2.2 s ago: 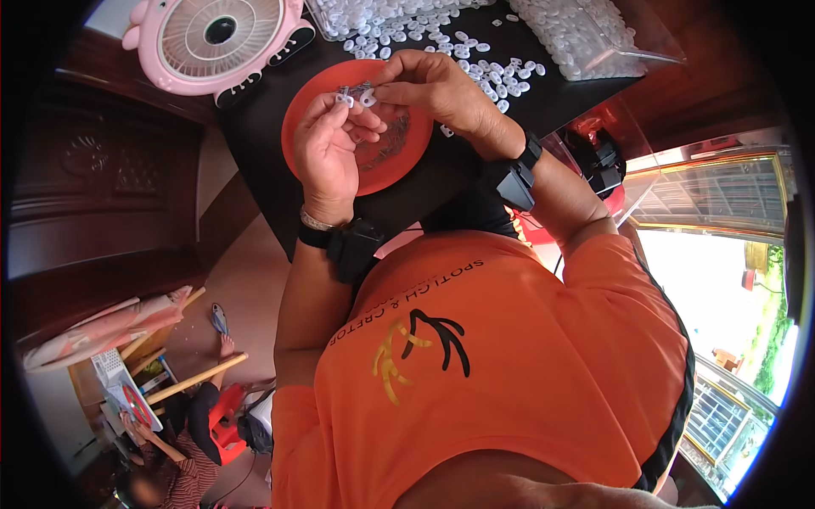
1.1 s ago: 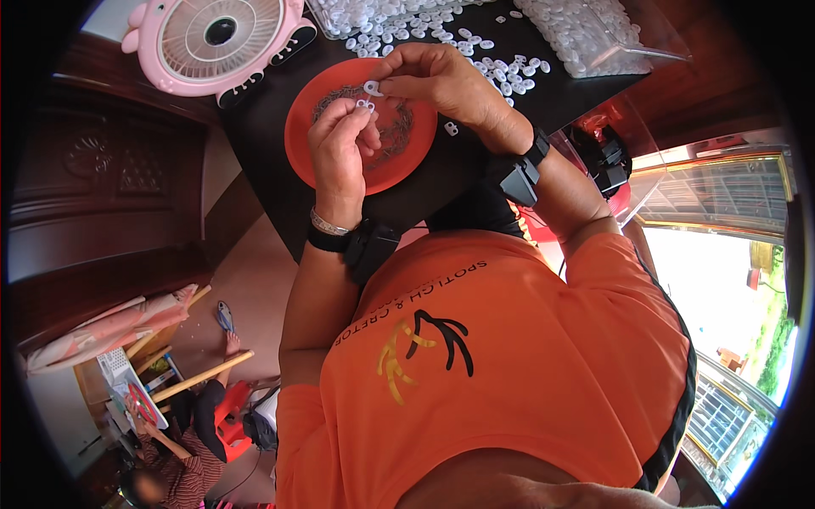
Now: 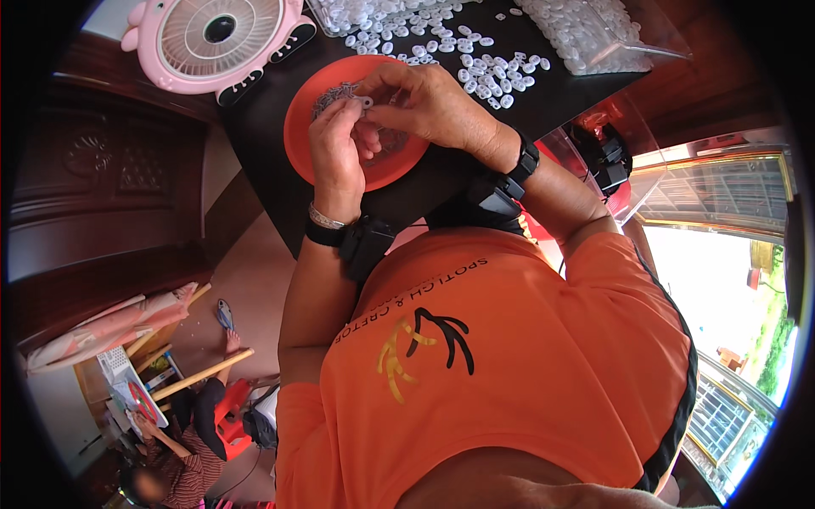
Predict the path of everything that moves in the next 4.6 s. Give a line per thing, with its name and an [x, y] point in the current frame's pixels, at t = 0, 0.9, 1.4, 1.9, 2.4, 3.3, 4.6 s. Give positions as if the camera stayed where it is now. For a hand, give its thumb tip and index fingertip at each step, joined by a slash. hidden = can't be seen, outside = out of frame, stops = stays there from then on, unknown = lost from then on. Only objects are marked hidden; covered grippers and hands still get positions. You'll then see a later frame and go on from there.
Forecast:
right hand: [372, 117]/[363, 92] [363, 121]/[357, 98] [366, 118]/[362, 98] outside [489, 37]/[484, 28] [429, 54]/[432, 51] [362, 104]/[347, 93]

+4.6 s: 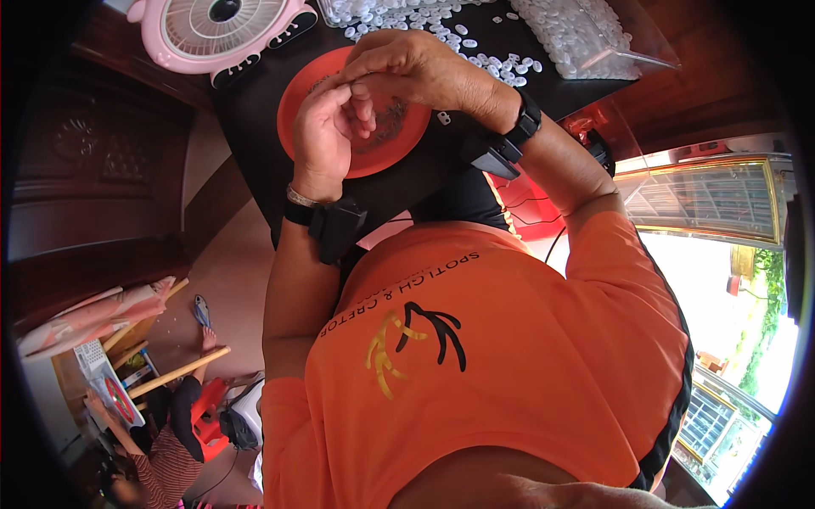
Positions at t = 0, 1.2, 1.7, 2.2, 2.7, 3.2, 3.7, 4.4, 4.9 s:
small white two-hole plastic insert: hidden [334, 87] [350, 91] [351, 91] [359, 95] [354, 91] [333, 88] [323, 85] [293, 89]
left hand: [342, 85]/[361, 91] [331, 88]/[342, 94] [349, 93]/[359, 101] [353, 92]/[361, 100] [361, 95]/[366, 105] [356, 92]/[361, 100] [333, 87]/[341, 97] [321, 87]/[332, 94] [289, 91]/[297, 93]
right hand: [360, 90]/[346, 79] [368, 92]/[359, 83] [367, 70]/[359, 61] [363, 80]/[355, 73] [363, 87]/[358, 82] [359, 83]/[356, 86] [369, 108]/[360, 104] [365, 132]/[353, 128] [358, 125]/[350, 120]

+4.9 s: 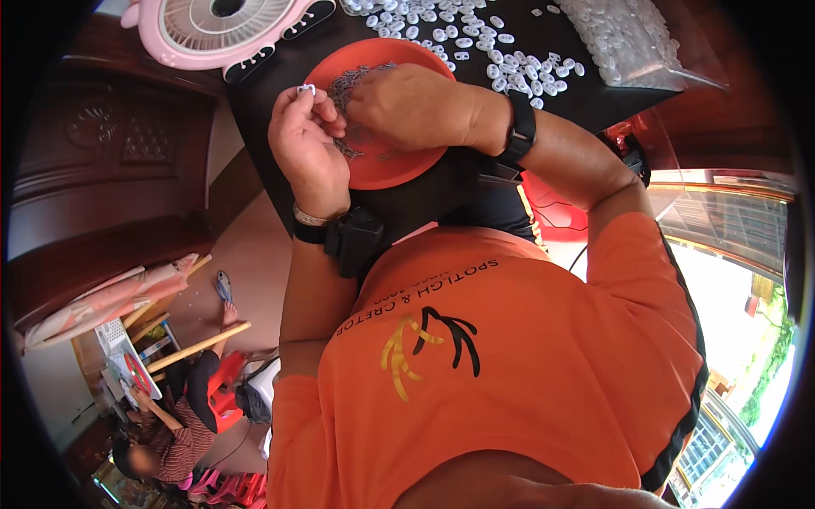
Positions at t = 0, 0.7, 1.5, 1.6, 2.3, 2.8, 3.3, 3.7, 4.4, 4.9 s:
small white two-hole plastic insert: [306, 89] [306, 87] [310, 88] [311, 87] [344, 86] [355, 87] [359, 90] [350, 88] [337, 86] [304, 92]
thin metal pin: hidden hidden hidden hidden hidden [354, 79] [357, 83] [350, 81] [337, 78] [330, 76]
left hand: [301, 92]/[310, 94] [303, 91]/[315, 93] [308, 89]/[322, 94] [308, 90]/[322, 95] [336, 90]/[352, 95] [354, 89]/[364, 102] [357, 93]/[363, 108] unknown
right hand: [380, 124]/[371, 118] [385, 105]/[372, 99] [381, 126]/[375, 117] [382, 125]/[375, 116] [361, 66]/[355, 59] [350, 63]/[366, 81] [351, 74]/[375, 88] [350, 80]/[374, 90] [402, 11]/[404, 11] [420, 33]/[416, 30]

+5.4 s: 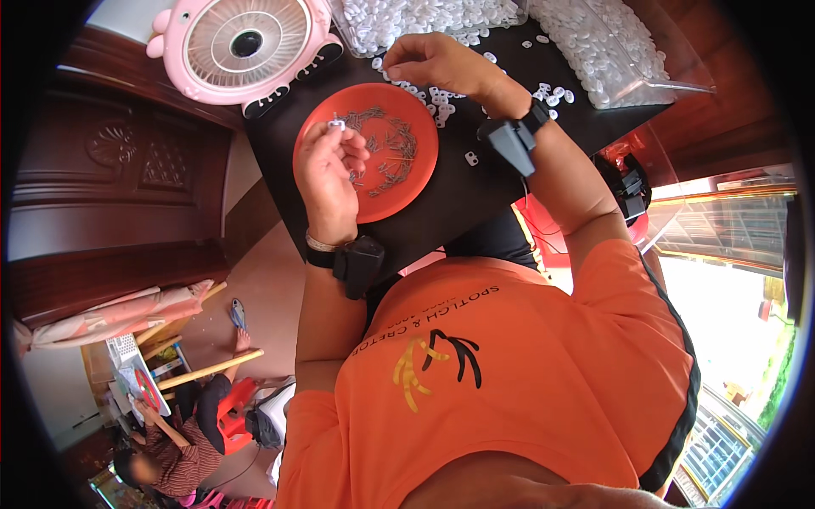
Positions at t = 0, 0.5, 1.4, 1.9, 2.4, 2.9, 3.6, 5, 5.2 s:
small white two-hole plastic insert: [336, 125] [350, 124] [355, 128] [359, 130] [358, 130] hidden hidden hidden hidden
white oval plastic shell: hidden [362, 122] [361, 109] [361, 110] [360, 114] [352, 121] [355, 130] stops
thin metal pin: [335, 116] [348, 118] [356, 119] [359, 122] [359, 122] hidden hidden hidden hidden
left hand: [331, 129]/[344, 131] [347, 128]/[362, 130] [354, 130]/[360, 138] [356, 133]/[362, 142] [358, 132]/[362, 146] [350, 132]/[361, 138] [346, 130]/[362, 130] stops
right hand: [395, 74]/[392, 72] [366, 118]/[355, 119] [367, 105]/[360, 104] [366, 108]/[360, 107] [366, 113]/[360, 110] [363, 132]/[355, 120] [365, 151]/[358, 123] [361, 148]/[347, 128] [364, 148]/[350, 131]

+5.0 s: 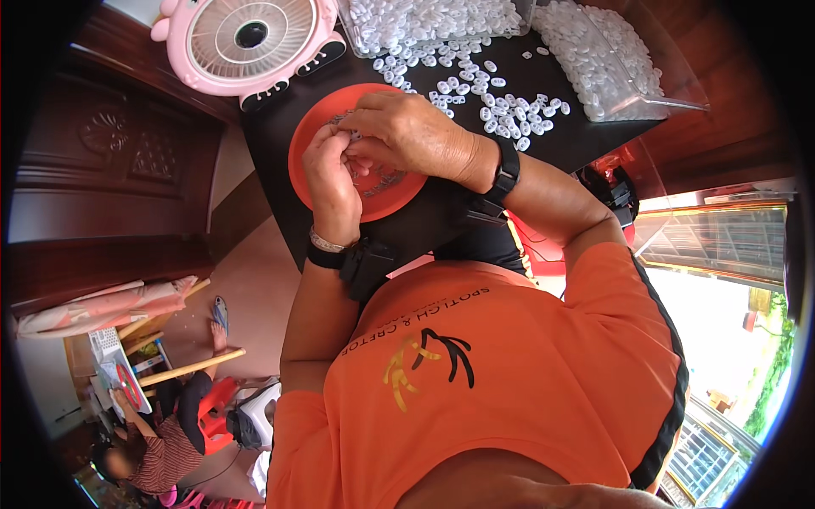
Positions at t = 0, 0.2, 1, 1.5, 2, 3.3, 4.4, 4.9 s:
small white two-hole plastic insert: hidden hidden hidden hidden hidden [351, 132] [355, 114] [356, 110]
white oval plastic shell: [353, 136] [353, 134] [352, 127] [355, 137] [347, 129] [333, 126] [342, 122] [345, 119]
left hand: [339, 130]/[357, 129] [340, 130]/[358, 132] [337, 130]/[349, 132] [336, 132]/[351, 141] [339, 128]/[351, 134] [320, 127]/[339, 133] [335, 125]/[352, 133] [339, 124]/[355, 129]
right hand: [360, 147]/[347, 126] [362, 147]/[349, 130] [354, 146]/[347, 123] [359, 156]/[358, 127] [357, 147]/[366, 130] [361, 132]/[367, 136] [362, 116]/[372, 123] [362, 113]/[369, 121]

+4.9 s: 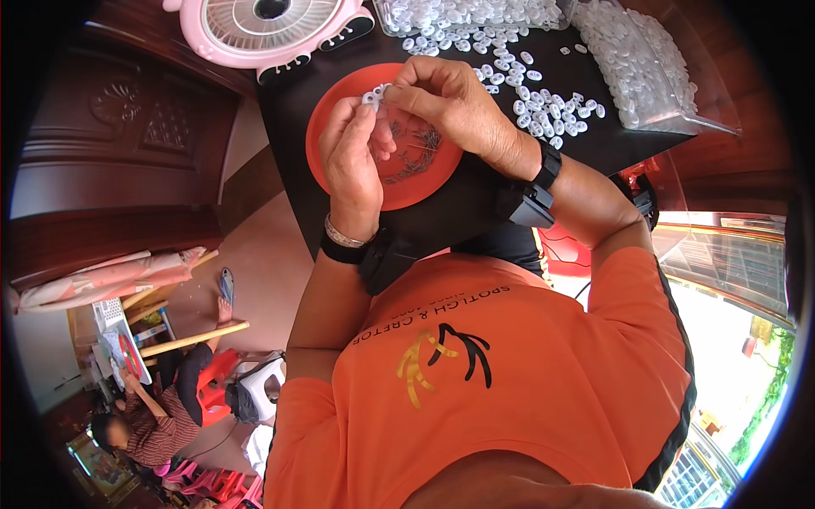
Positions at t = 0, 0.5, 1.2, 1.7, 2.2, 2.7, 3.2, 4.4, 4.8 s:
small white two-hole plastic insert: [383, 90] [382, 91] [385, 98] [387, 120] [394, 124] [394, 121] hidden [390, 121] [390, 121]
white oval plastic shell: [371, 99] [369, 101] [373, 102] [382, 110] [366, 106] [355, 103] [352, 102] [378, 106] [380, 107]
left hand: [364, 104]/[381, 110] [365, 103]/[380, 111] [371, 107]/[385, 116] [370, 106]/[383, 123] [353, 102]/[368, 121] [344, 101]/[359, 115] [342, 102]/[358, 115] [365, 104]/[380, 119] [370, 108]/[384, 120]
right hand: [390, 94]/[397, 103] [390, 93]/[397, 103] [390, 103]/[402, 110] [397, 120]/[404, 129] [402, 126]/[413, 128] [422, 149]/[423, 139] [405, 138]/[403, 125] [390, 108]/[394, 103] [391, 105]/[395, 99]

